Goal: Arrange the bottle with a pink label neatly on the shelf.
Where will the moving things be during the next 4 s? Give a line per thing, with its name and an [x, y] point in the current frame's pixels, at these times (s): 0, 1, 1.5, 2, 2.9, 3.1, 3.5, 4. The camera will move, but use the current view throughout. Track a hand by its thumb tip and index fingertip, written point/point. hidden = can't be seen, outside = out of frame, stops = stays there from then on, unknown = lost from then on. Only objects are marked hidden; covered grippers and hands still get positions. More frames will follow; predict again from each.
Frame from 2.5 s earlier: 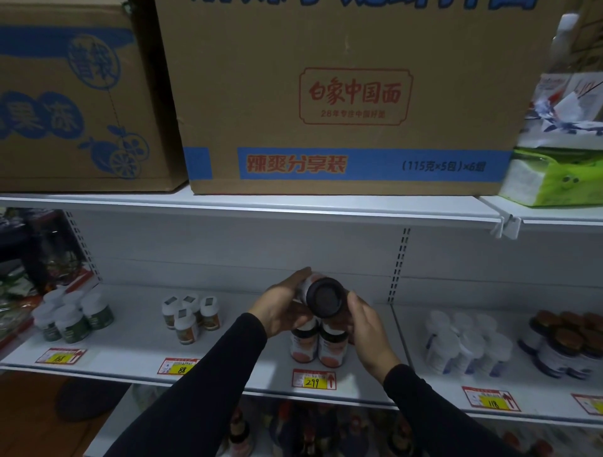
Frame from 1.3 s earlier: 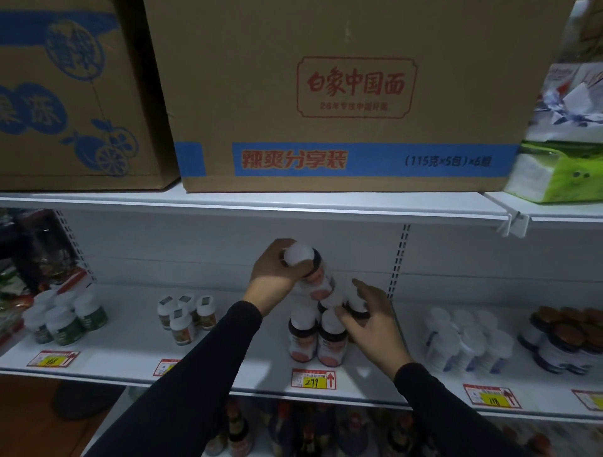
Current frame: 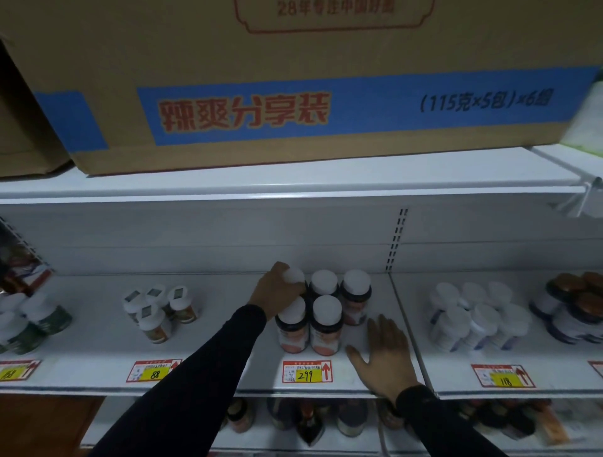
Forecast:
dark bottle with pink label and white cap: [323, 288] [322, 266] [315, 281] [315, 287] [322, 294] [320, 290] stops
left hand: [304, 282]/[291, 266] [321, 243]/[307, 226] [296, 231]/[283, 262] [301, 251]/[303, 249] [308, 247]/[316, 253] [309, 244]/[303, 248] [308, 243]/[302, 246] [309, 244]/[299, 245]
right hand: [353, 338]/[373, 343] [365, 318]/[373, 306] [310, 309]/[333, 269] [317, 308]/[322, 285] [325, 310]/[332, 279] [308, 317]/[330, 273] [315, 310]/[327, 279] [314, 315]/[330, 275]

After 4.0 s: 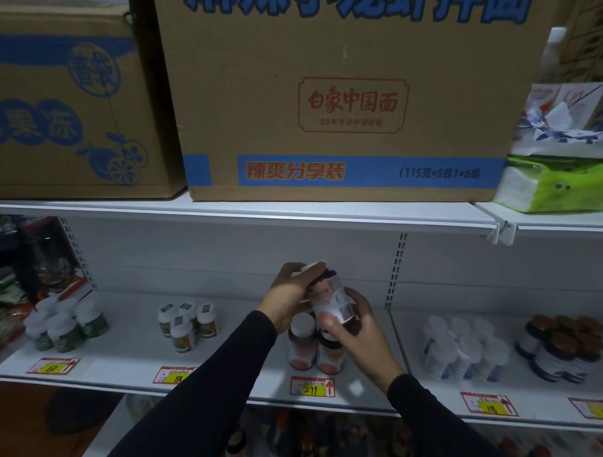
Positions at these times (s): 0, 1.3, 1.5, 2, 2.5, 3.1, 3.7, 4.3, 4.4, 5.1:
dark bottle with pink label and white cap: [330, 296] [327, 291] [336, 299] [345, 296] [331, 279] [335, 307] hidden hidden hidden hidden
dark bottle with pink label and white cap: [357, 324] [357, 324] [357, 324] [357, 324] [357, 324] [357, 324] [357, 324] [368, 312] [373, 310] [373, 311]
left hand: [324, 263]/[315, 266] [337, 277]/[323, 262] [342, 308]/[338, 271] [345, 289]/[341, 258] [335, 265]/[330, 247] [345, 309]/[339, 295] [351, 303]/[346, 287] [373, 301]/[367, 282] [377, 294]/[369, 276] [375, 279]/[364, 273]
right hand: [325, 316]/[338, 290] [321, 325]/[337, 283] [326, 322]/[339, 284] [332, 315]/[345, 283] [354, 327]/[368, 307] [356, 366]/[376, 347] [362, 363]/[378, 372] [385, 346]/[389, 332] [388, 334]/[395, 320] [381, 329]/[376, 311]

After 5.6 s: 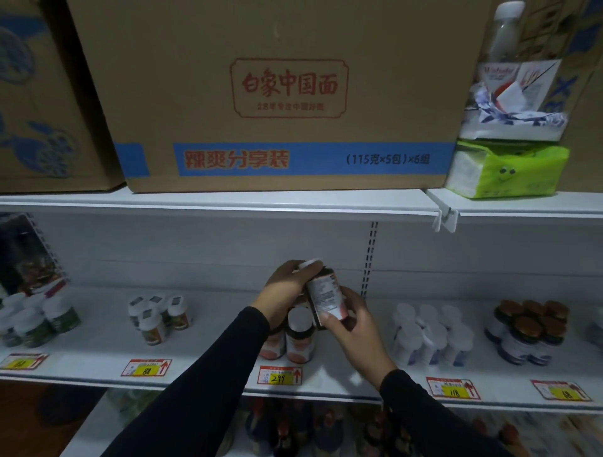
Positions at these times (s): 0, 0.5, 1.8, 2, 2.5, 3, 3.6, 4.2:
dark bottle with pink label and white cap: [325, 294] [325, 290] [323, 286] [325, 283] [319, 284] [318, 281] [326, 292] [324, 293]
left hand: [322, 263]/[320, 266] [319, 255]/[315, 253] [313, 253]/[311, 256] [315, 257]/[311, 257] [303, 251]/[311, 277] [310, 254]/[310, 265] [330, 300]/[324, 267] [329, 278]/[319, 260]
right hand: [321, 314]/[332, 289] [314, 310]/[328, 284] [319, 303]/[330, 284] [325, 303]/[328, 286] [314, 311]/[323, 283] [316, 309]/[322, 284] [316, 315]/[327, 280] [322, 311]/[335, 283]

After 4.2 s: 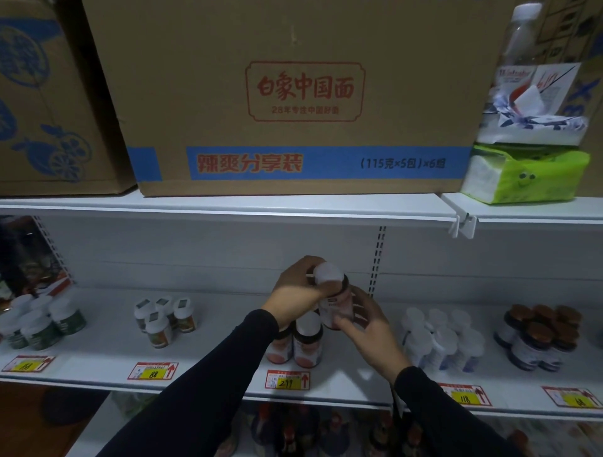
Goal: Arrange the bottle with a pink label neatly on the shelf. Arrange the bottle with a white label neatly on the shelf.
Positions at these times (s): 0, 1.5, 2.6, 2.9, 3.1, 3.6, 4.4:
dark bottle with pink label and white cap: [334, 297] [337, 318] stops
small white bottle with white and blue label: [416, 348] [416, 348] [416, 348] [416, 348] [416, 346] [427, 337] [439, 333]
left hand: [340, 283]/[330, 264] [342, 302]/[336, 288] [406, 338]/[398, 327] [445, 344]/[416, 326] [432, 344]/[412, 330] [444, 315]/[424, 312] [444, 307]/[436, 305]
right hand: [333, 316]/[345, 287] [341, 359]/[355, 366] [497, 356]/[502, 337] [520, 346]/[513, 328] [506, 350]/[497, 326] [445, 371]/[443, 328] [447, 357]/[452, 330]

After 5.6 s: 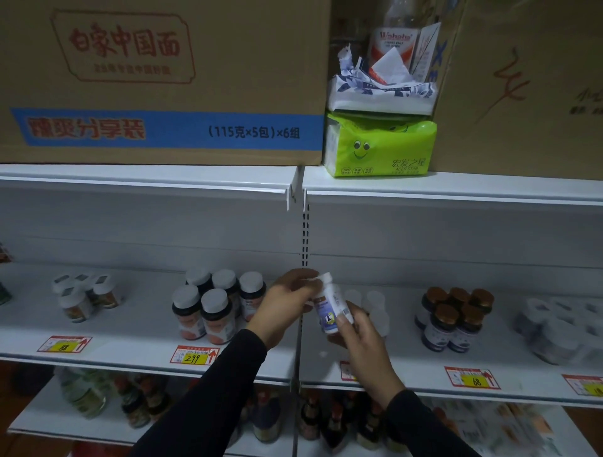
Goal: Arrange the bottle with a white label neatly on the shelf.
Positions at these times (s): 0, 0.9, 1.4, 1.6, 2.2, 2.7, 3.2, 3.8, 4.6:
small white bottle with white and blue label: [330, 304] [323, 308] [328, 298] [332, 302] [331, 301] [326, 324] [327, 325] [327, 328] [328, 332]
small white bottle with white and blue label: [350, 329] [350, 329] [350, 329] [350, 329] [350, 329] [350, 329] [350, 329] [354, 327] [352, 314]
left hand: [319, 281]/[319, 274] [310, 285]/[323, 307] [329, 294]/[320, 268] [332, 313]/[335, 284] [334, 299]/[331, 282] [330, 320]/[324, 307] [329, 321]/[322, 302] [362, 317]/[355, 296] [348, 285]/[342, 280]
right hand: [336, 314]/[332, 304] [310, 333]/[330, 290] [318, 322]/[330, 286] [320, 319]/[329, 286] [324, 319]/[334, 291] [373, 341]/[383, 316] [382, 348]/[397, 321] [387, 326]/[397, 305] [346, 335]/[357, 308]

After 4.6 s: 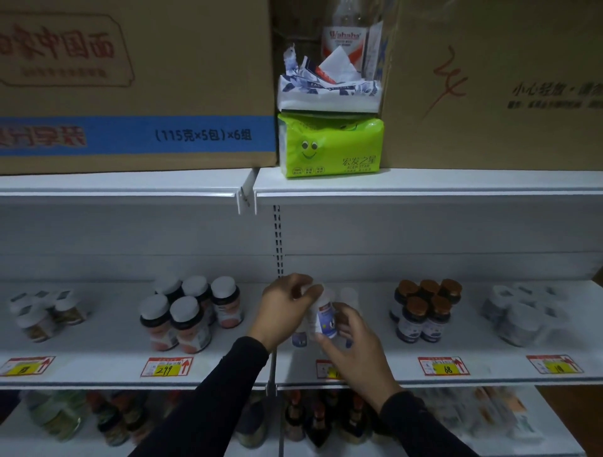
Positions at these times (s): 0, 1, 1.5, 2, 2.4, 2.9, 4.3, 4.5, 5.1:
small white bottle with white and blue label: [323, 313] [319, 306] [317, 303] [313, 304] [315, 303] [315, 307] [319, 303] [324, 311] [326, 327]
left hand: [317, 284]/[312, 279] [309, 278]/[306, 273] [307, 274]/[308, 276] [305, 273]/[302, 276] [305, 276]/[303, 279] [306, 281]/[313, 304] [324, 299]/[319, 274] [327, 304]/[323, 282] [331, 319]/[325, 304]
right hand: [316, 334]/[327, 306] [313, 327]/[324, 301] [316, 322]/[323, 299] [315, 324]/[319, 299] [320, 319]/[317, 301] [306, 333]/[318, 294] [335, 322]/[343, 294] [353, 320]/[360, 297] [371, 324]/[376, 305]

